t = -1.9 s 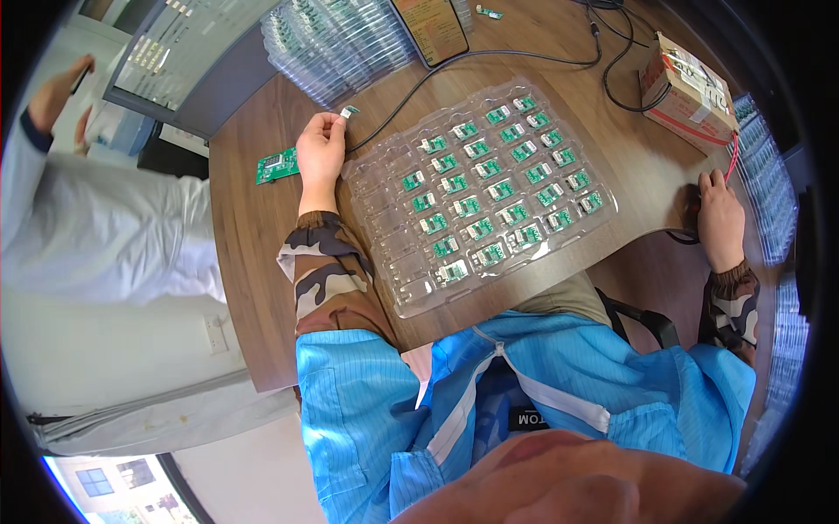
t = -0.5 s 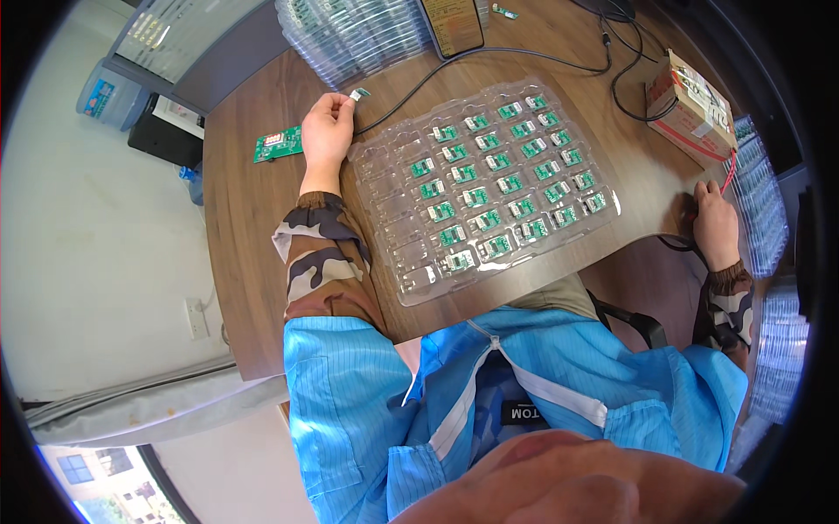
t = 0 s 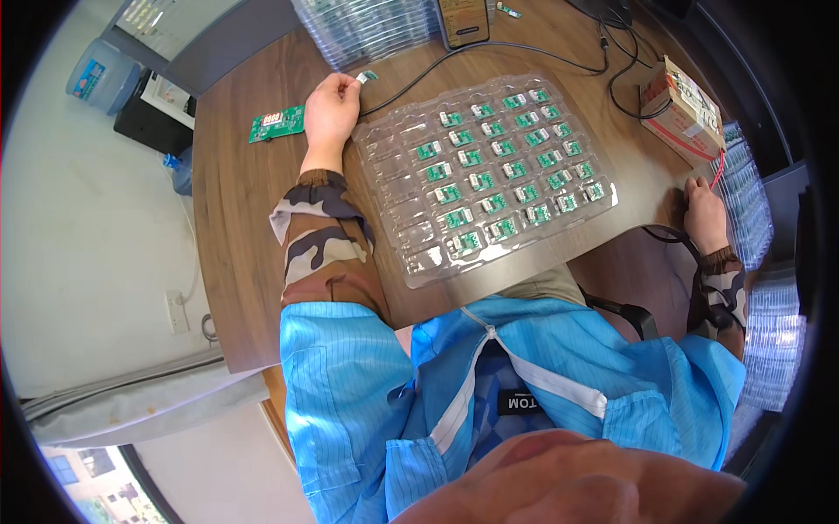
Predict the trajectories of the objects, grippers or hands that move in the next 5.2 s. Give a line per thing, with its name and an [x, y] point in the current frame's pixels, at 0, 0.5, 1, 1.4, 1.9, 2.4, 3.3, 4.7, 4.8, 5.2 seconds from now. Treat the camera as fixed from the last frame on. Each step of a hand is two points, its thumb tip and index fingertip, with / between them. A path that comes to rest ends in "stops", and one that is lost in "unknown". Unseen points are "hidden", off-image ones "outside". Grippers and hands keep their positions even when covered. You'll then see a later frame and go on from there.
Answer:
small green circuit board: [368, 76] [371, 73] [401, 69] [426, 66] [458, 64] [489, 76] [482, 73] stops
small green circuit board: [429, 151] [429, 151] [429, 151] [429, 151] [429, 151] [429, 151] [377, 61] [364, 70] stops
right hand: [694, 202]/[692, 191] [442, 74]/[438, 57] [374, 85]/[375, 75] [367, 77]/[371, 75] [460, 61]/[456, 60] [469, 64]/[468, 58] [373, 66]/[374, 70] [441, 90]/[443, 71] [558, 114]/[556, 103] [689, 205]/[691, 198]

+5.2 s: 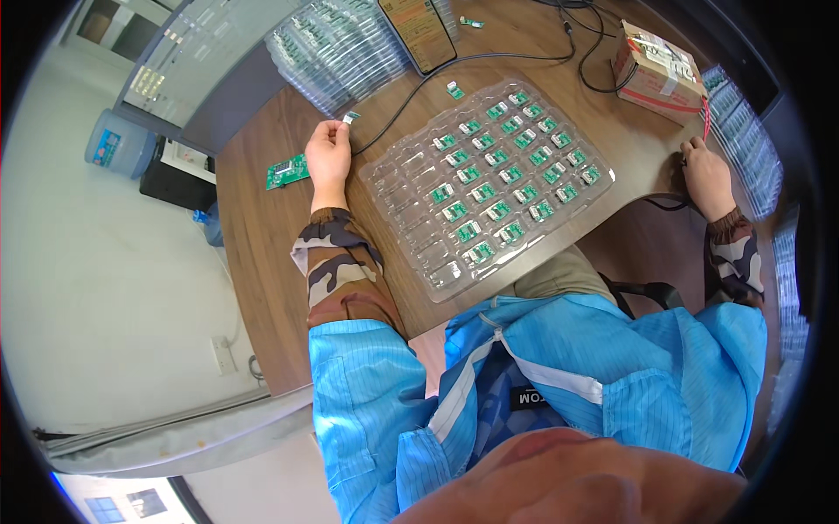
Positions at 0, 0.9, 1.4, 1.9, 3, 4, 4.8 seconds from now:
small green circuit board: [455, 90] [455, 90] [455, 90] [455, 90] [455, 90] [451, 81] [681, 128]
small green circuit board: [351, 117] [348, 121] [348, 123] [347, 121] [351, 130] [349, 128] [328, 140]
white test cable connector: [346, 122] [342, 126] [344, 128] [343, 126] [346, 134] [344, 133] [324, 142]
left hand: [345, 125]/[343, 128] [340, 129]/[340, 133] [342, 130]/[341, 133] [341, 129]/[340, 133] [344, 138]/[342, 141] [340, 136]/[338, 140] [324, 142]/[324, 147]
right hand: [690, 164]/[690, 156] [695, 170]/[686, 156] [694, 169]/[688, 156] [693, 167]/[687, 157] [429, 36]/[430, 12] [447, 78]/[446, 75] [687, 136]/[676, 124]

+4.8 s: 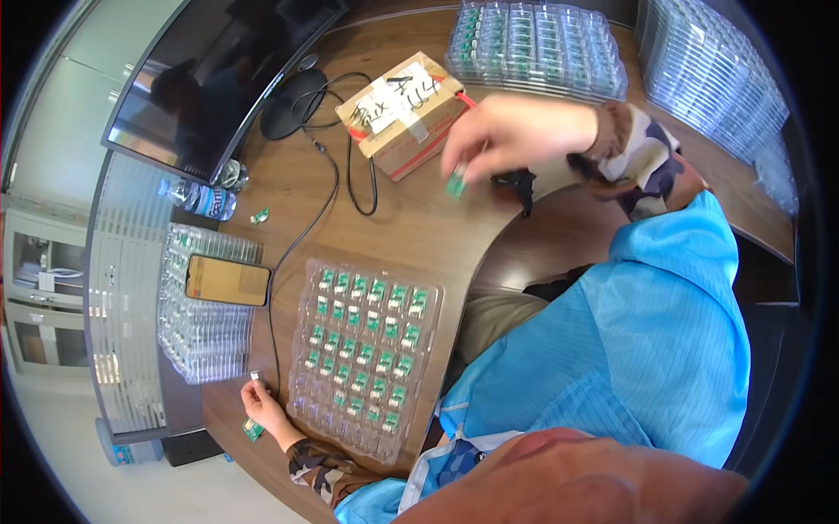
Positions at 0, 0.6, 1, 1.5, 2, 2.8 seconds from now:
small green circuit board: [456, 183] [510, 9] hidden hidden hidden hidden
small green circuit board: [256, 375] [256, 376] [256, 374] [258, 363] [256, 358] [255, 346]
white test cable connector: [254, 379] [256, 380] [256, 378] [259, 367] [256, 364] [256, 352]
left hand: [255, 379]/[258, 380] [256, 384]/[259, 386] [256, 383]/[259, 385] [259, 375]/[260, 377] [256, 367]/[255, 367] [254, 358]/[253, 359]
right hand: [473, 171]/[456, 167] [508, 7]/[511, 4] [510, 5]/[515, 5] outside [320, 279]/[314, 278] [323, 287]/[311, 275]

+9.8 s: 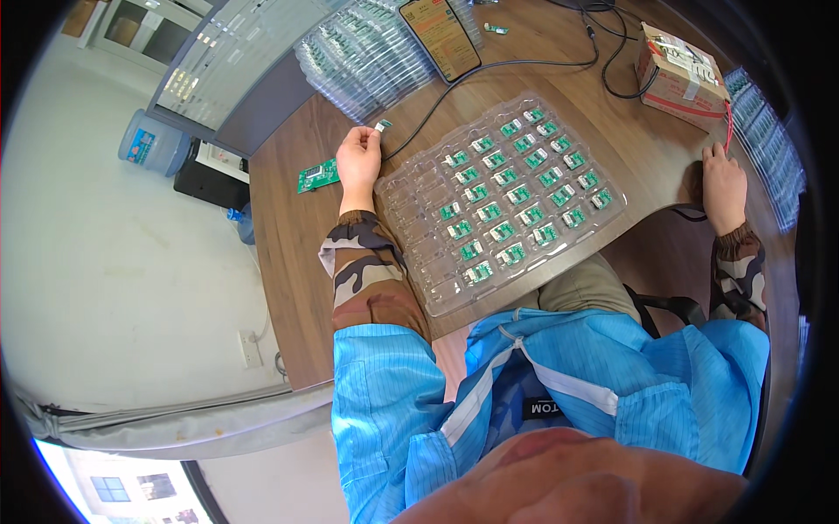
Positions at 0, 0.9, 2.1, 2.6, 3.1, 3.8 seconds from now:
left hand: [376, 132]/[372, 135] [376, 132]/[372, 136] [380, 130]/[376, 133] [387, 125]/[384, 126] [378, 117]/[376, 118] [380, 118]/[378, 122]
right hand: [716, 171]/[712, 161] [708, 165]/[707, 153] [719, 167]/[712, 151] [418, 120]/[416, 108] [389, 105]/[394, 101] [457, 162]/[447, 159]

